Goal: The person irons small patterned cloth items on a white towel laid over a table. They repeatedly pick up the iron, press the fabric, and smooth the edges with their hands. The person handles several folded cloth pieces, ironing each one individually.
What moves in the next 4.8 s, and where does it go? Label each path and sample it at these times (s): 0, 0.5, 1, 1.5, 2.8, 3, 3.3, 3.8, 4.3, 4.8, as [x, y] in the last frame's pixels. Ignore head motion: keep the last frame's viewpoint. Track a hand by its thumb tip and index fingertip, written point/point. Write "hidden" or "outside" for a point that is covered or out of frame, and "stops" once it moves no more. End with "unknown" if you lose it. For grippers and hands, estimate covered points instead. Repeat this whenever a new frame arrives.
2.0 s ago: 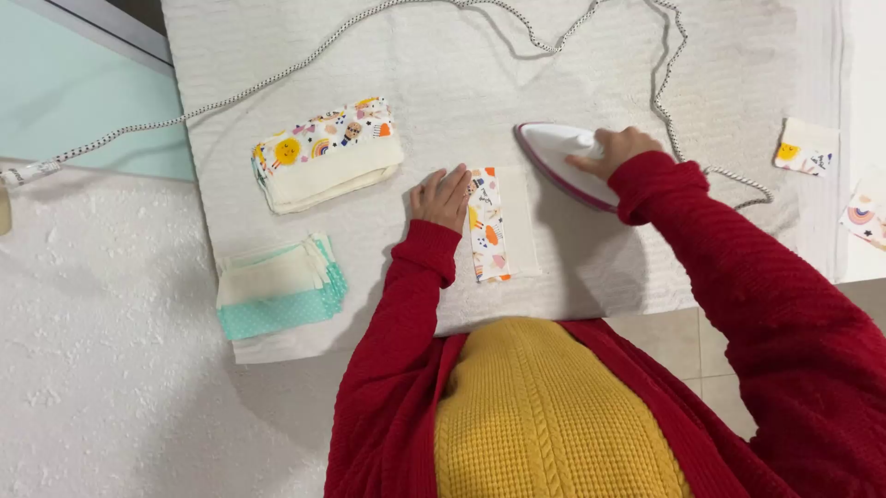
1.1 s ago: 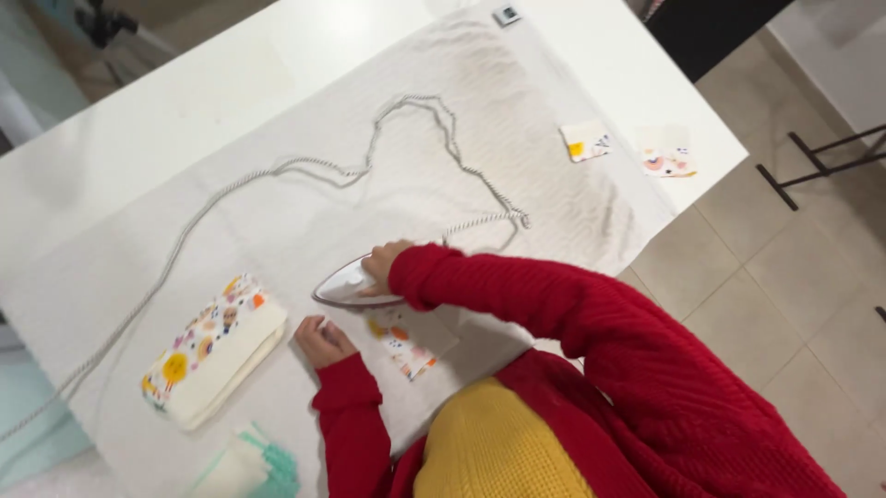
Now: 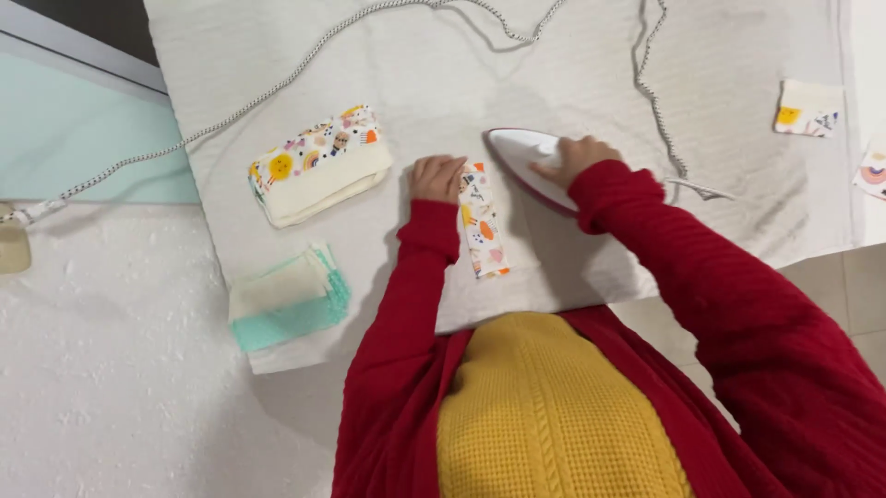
white and magenta iron: [547, 166] [588, 158] [615, 160] [615, 160] [615, 160] [615, 160] [615, 160] [600, 141] [584, 144] [589, 157]
cream cloth with orange patterned band: [494, 219] [484, 214] [426, 207] [246, 299] [286, 281] stops
cream cloth with sun and rainbow band: [320, 163] [320, 163] [320, 163] [320, 163] [313, 149] [310, 149] [348, 141] [503, 198] stops
left hand: [461, 170]/[462, 161] [469, 165]/[462, 162] [379, 210]/[362, 193] [181, 304]/[152, 297] [365, 159]/[363, 158] [346, 144]/[343, 146] [327, 143]/[325, 138] [535, 223]/[532, 229] [462, 179]/[438, 159] [462, 176]/[454, 170]
right hand: [526, 171]/[565, 159] [566, 165]/[611, 136] [450, 240]/[450, 202] [294, 280]/[279, 252] [488, 210]/[489, 199] [483, 211]/[484, 199] [534, 181]/[536, 171] [596, 139]/[626, 132] [575, 150]/[604, 140] [578, 164]/[607, 158]

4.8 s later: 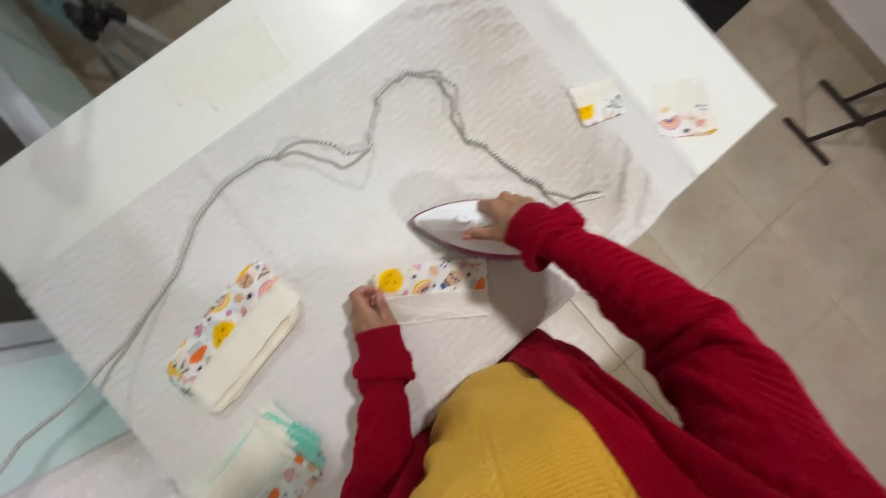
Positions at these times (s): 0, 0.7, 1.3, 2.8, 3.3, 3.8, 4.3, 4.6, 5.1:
white and magenta iron: [471, 227] [453, 276] [443, 276] [483, 278] [483, 266] [422, 279] [427, 282] [437, 276] [490, 260]
cream cloth with sun and rainbow band: [431, 289] [396, 308] [393, 296] [375, 304] [385, 294] [354, 312] [344, 313] [353, 307] [369, 296]
left hand: [379, 292]/[370, 290] [376, 294]/[361, 285] [377, 286]/[356, 273] [384, 297]/[363, 304] [370, 284]/[359, 286] [356, 288]/[350, 295] stops
right hand: [464, 239]/[487, 218] [448, 293]/[476, 272] [438, 292]/[461, 269] [478, 286]/[501, 263] [486, 275]/[510, 254] [416, 296]/[446, 271] [424, 299]/[443, 270] [432, 288]/[465, 266] [484, 263]/[514, 248]

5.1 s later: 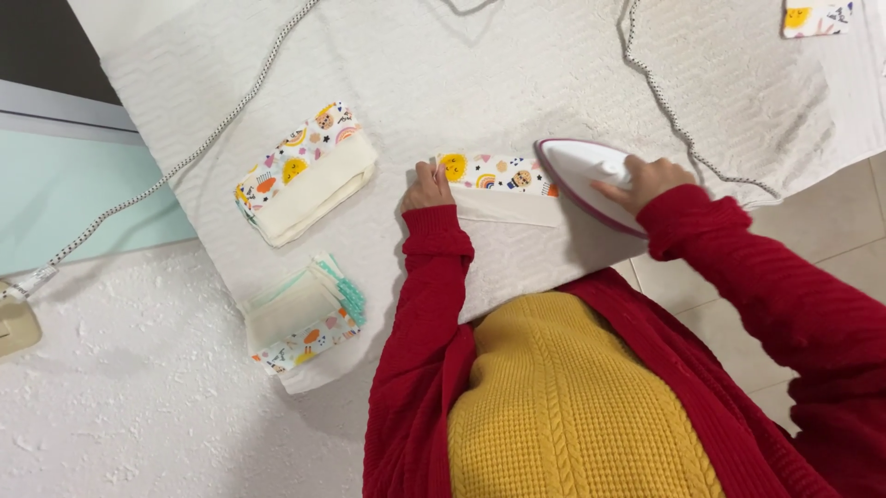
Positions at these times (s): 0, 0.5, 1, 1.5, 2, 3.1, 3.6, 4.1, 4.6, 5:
white and magenta iron: [601, 183] [485, 179] [486, 199] [502, 208] [573, 189] [632, 132] stops
cream cloth with sun and rainbow band: [500, 188] [445, 195] [445, 195] [445, 195] [493, 190] [531, 174] [531, 198] [493, 211] stops
left hand: [438, 168]/[431, 176] [430, 197]/[411, 183] [416, 201]/[404, 186] [413, 200]/[401, 184] [451, 172]/[432, 170] [429, 207]/[418, 199] [496, 224]/[495, 203] [473, 186]/[464, 168] [487, 163]/[483, 134] [473, 156]/[469, 152]
right hand: [593, 184]/[632, 177] [477, 194]/[509, 170] [478, 206]/[510, 192] [496, 226]/[525, 207] [566, 196]/[598, 187] [505, 155]/[504, 152] [514, 166]/[502, 158] [501, 165]/[507, 133] [508, 153]/[501, 140] [506, 143]/[505, 135]

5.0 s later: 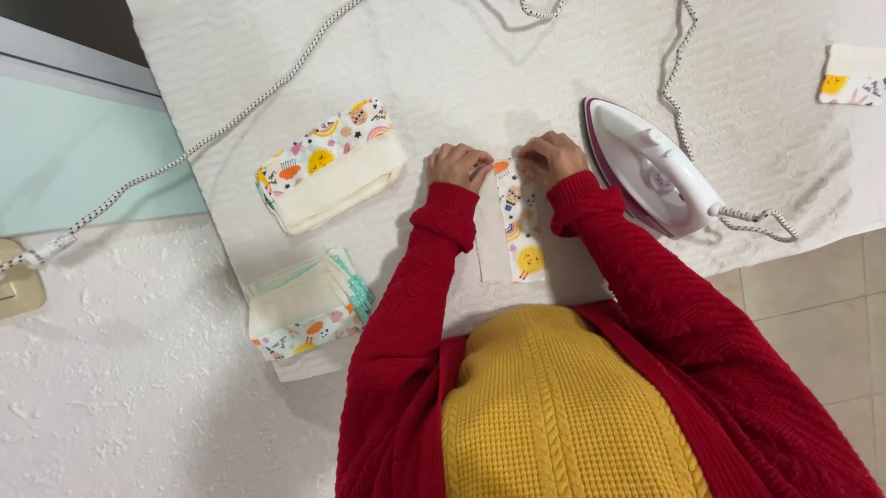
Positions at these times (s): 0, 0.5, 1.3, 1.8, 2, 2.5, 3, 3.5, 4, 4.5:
white and magenta iron: [651, 167] [651, 167] [651, 167] [637, 156] [620, 158] [583, 171] [548, 160] [520, 158] [506, 162] [499, 162]
left hand: [491, 168]/[487, 163] [482, 177]/[488, 171] [504, 194]/[506, 163] [512, 198]/[509, 163] [512, 196]/[507, 162] [507, 200]/[494, 163] [481, 204]/[462, 170] [450, 199]/[431, 170] [418, 202]/[415, 192] [430, 198]/[413, 194]
right hand: [524, 160]/[525, 152] [531, 168]/[527, 165] [532, 166]/[526, 163] [634, 148]/[669, 119] [609, 159]/[645, 155] [573, 189]/[614, 172] [539, 180]/[579, 160] [511, 180]/[544, 152] [490, 181]/[526, 156] [488, 187]/[524, 163]

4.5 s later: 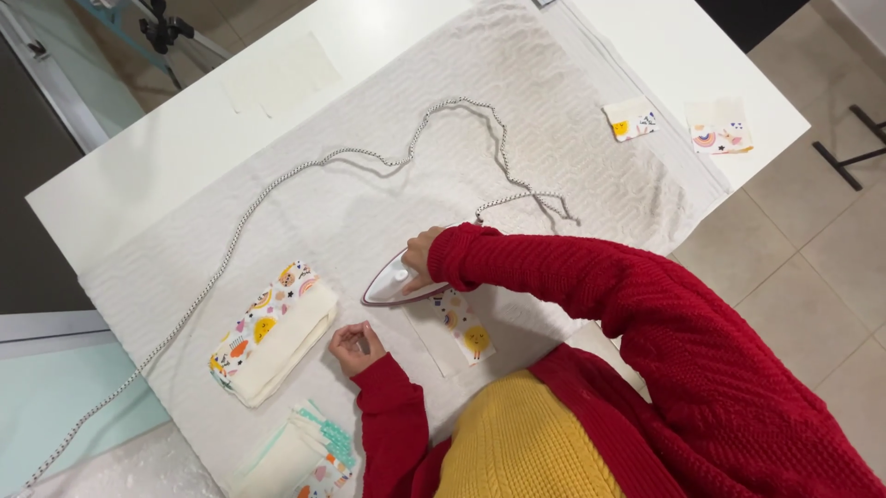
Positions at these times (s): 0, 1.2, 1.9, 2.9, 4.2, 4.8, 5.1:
white and magenta iron: [406, 274] [404, 275] [402, 274] [429, 266] [414, 274] [407, 274] [404, 277]
left hand: [365, 326]/[349, 329] [377, 323]/[367, 323] [375, 323]/[366, 322] [395, 315]/[389, 295] [367, 332]/[355, 315] [371, 329]/[361, 311] [372, 330]/[363, 313]
right hand: [405, 297]/[428, 266] [406, 299]/[431, 271] [402, 296]/[427, 268] [423, 286]/[450, 263] [401, 291]/[431, 268] [400, 299]/[427, 269] [401, 301]/[425, 271]

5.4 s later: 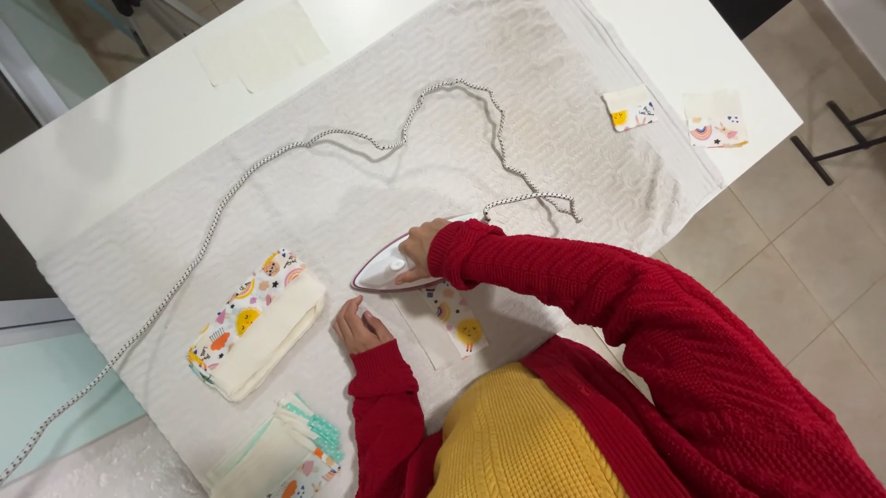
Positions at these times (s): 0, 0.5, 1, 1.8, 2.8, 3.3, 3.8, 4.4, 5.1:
white and magenta iron: [399, 261] [423, 260] [453, 257] [495, 235] [509, 230] stops
cream cloth with sun and rainbow band: [444, 324] [444, 324] [444, 324] [434, 304] [391, 296] [402, 297] [401, 304] [420, 314] [419, 310]
left hand: [365, 315]/[357, 299] [374, 309]/[366, 287] [395, 306]/[382, 280] [407, 264]/[400, 262] [387, 346]/[370, 333] [405, 345]/[407, 337] [419, 354]/[415, 345] [380, 294]/[365, 285] [374, 282]/[369, 278]
right hand: [397, 287]/[425, 258] [408, 278]/[440, 258] [433, 271]/[473, 255] [476, 239]/[507, 212] [403, 269]/[390, 248] [434, 287]/[427, 278] [450, 342]/[440, 338] [405, 277]/[395, 256] [403, 259]/[402, 256]

